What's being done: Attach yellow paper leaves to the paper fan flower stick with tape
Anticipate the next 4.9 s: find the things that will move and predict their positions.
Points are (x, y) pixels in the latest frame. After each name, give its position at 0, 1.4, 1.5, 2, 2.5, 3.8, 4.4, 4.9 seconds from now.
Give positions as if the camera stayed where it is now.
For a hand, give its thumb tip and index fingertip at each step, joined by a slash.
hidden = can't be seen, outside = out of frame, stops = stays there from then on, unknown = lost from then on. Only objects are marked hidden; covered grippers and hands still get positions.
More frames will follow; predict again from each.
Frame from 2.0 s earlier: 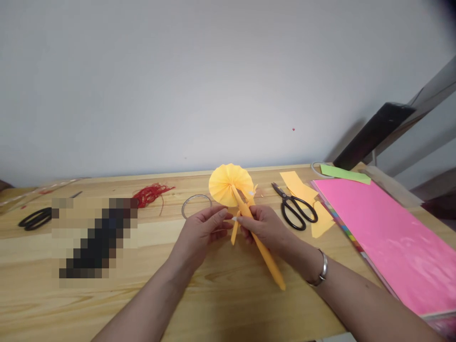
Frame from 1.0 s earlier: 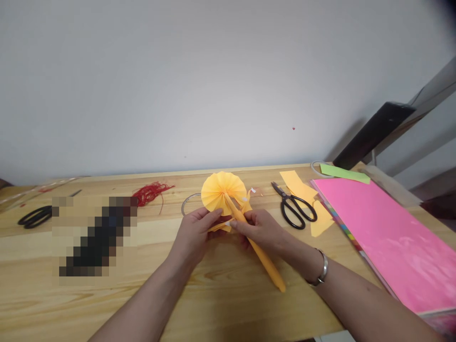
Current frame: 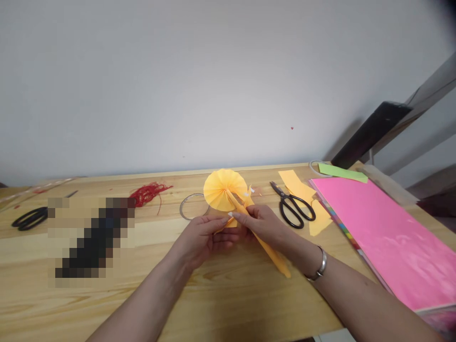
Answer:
right hand: (232, 214)/(242, 228) (234, 217)/(237, 228) (234, 218)/(236, 228) (235, 211)/(235, 229) (233, 216)/(235, 228) stops

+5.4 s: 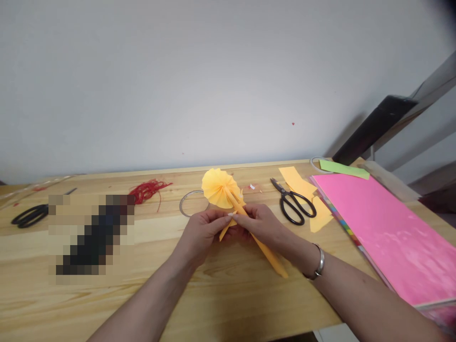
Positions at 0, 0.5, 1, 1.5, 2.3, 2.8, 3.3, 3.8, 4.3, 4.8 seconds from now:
right hand: (231, 216)/(236, 226) (230, 215)/(231, 227) (242, 202)/(248, 222) (241, 213)/(237, 214) (240, 215)/(237, 217) (241, 215)/(238, 220) (244, 208)/(244, 212) (245, 215)/(243, 219) (243, 218)/(244, 224) (241, 219)/(240, 223)

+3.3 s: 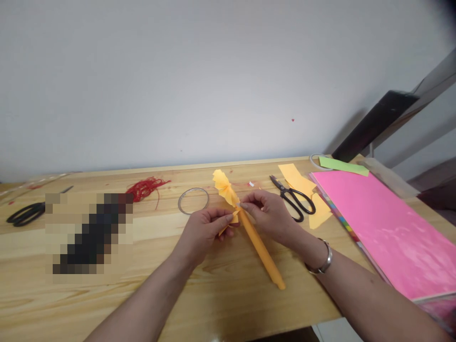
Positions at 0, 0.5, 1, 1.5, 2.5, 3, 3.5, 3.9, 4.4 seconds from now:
right hand: (243, 205)/(242, 209) (244, 212)/(242, 216) (241, 215)/(242, 221) (239, 217)/(239, 220) (237, 215)/(250, 222) (239, 225)/(253, 232) (241, 221)/(252, 228) (238, 220)/(247, 228) (234, 215)/(241, 224)

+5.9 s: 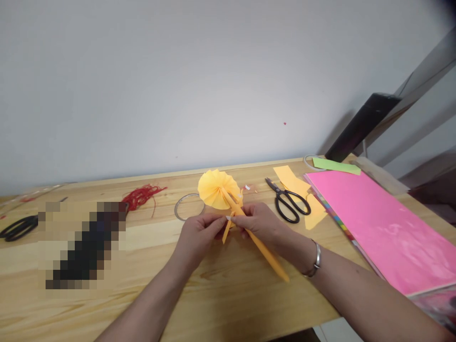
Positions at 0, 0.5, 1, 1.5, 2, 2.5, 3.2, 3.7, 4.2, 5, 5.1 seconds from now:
left hand: (230, 218)/(233, 218) (217, 208)/(223, 210) (217, 210)/(220, 212) (220, 210)/(225, 211) (218, 210)/(223, 209) (220, 211)/(225, 210) (220, 209)/(224, 209) (223, 213)/(225, 212) (223, 213)/(224, 209) stops
right hand: (231, 218)/(236, 225) (230, 224)/(237, 231) (228, 225)/(230, 230) (227, 222)/(241, 236) (234, 218)/(237, 220) (233, 225)/(232, 227) (234, 224)/(235, 229) (236, 222)/(237, 226) (236, 222)/(233, 220) (235, 221)/(229, 217) (236, 222)/(228, 216)

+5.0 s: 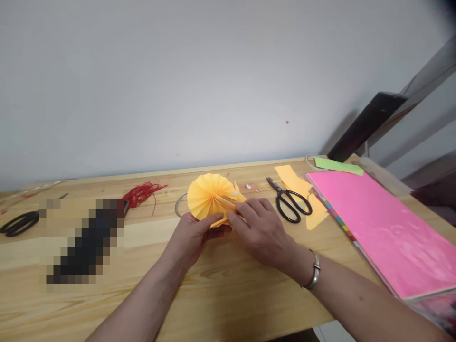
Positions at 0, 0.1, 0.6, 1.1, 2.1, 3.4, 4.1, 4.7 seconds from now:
left hand: (226, 214)/(225, 206) (226, 214)/(225, 205) (215, 209)/(215, 205) (216, 207)/(217, 210) (214, 210)/(215, 207) (207, 196)/(213, 207) (215, 206)/(216, 208) (213, 206)/(214, 207)
right hand: (236, 221)/(230, 216) (236, 221)/(229, 215) (231, 209)/(243, 227) (233, 210)/(245, 220) (230, 212)/(242, 223) (227, 220)/(228, 229) (226, 216)/(224, 221) (226, 215)/(225, 220)

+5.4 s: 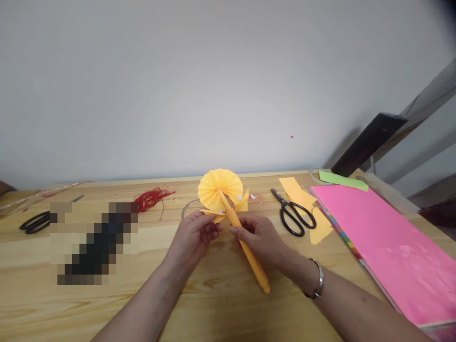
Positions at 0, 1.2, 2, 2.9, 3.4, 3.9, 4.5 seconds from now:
left hand: (218, 215)/(211, 217) (221, 219)/(222, 217) (223, 220)/(222, 218) (233, 225)/(231, 225) stops
right hand: (231, 229)/(235, 237) (228, 231)/(227, 237) (242, 223)/(240, 218) (238, 228)/(236, 230) (238, 223)/(236, 229) (247, 231)/(237, 225) (242, 235)/(234, 231)

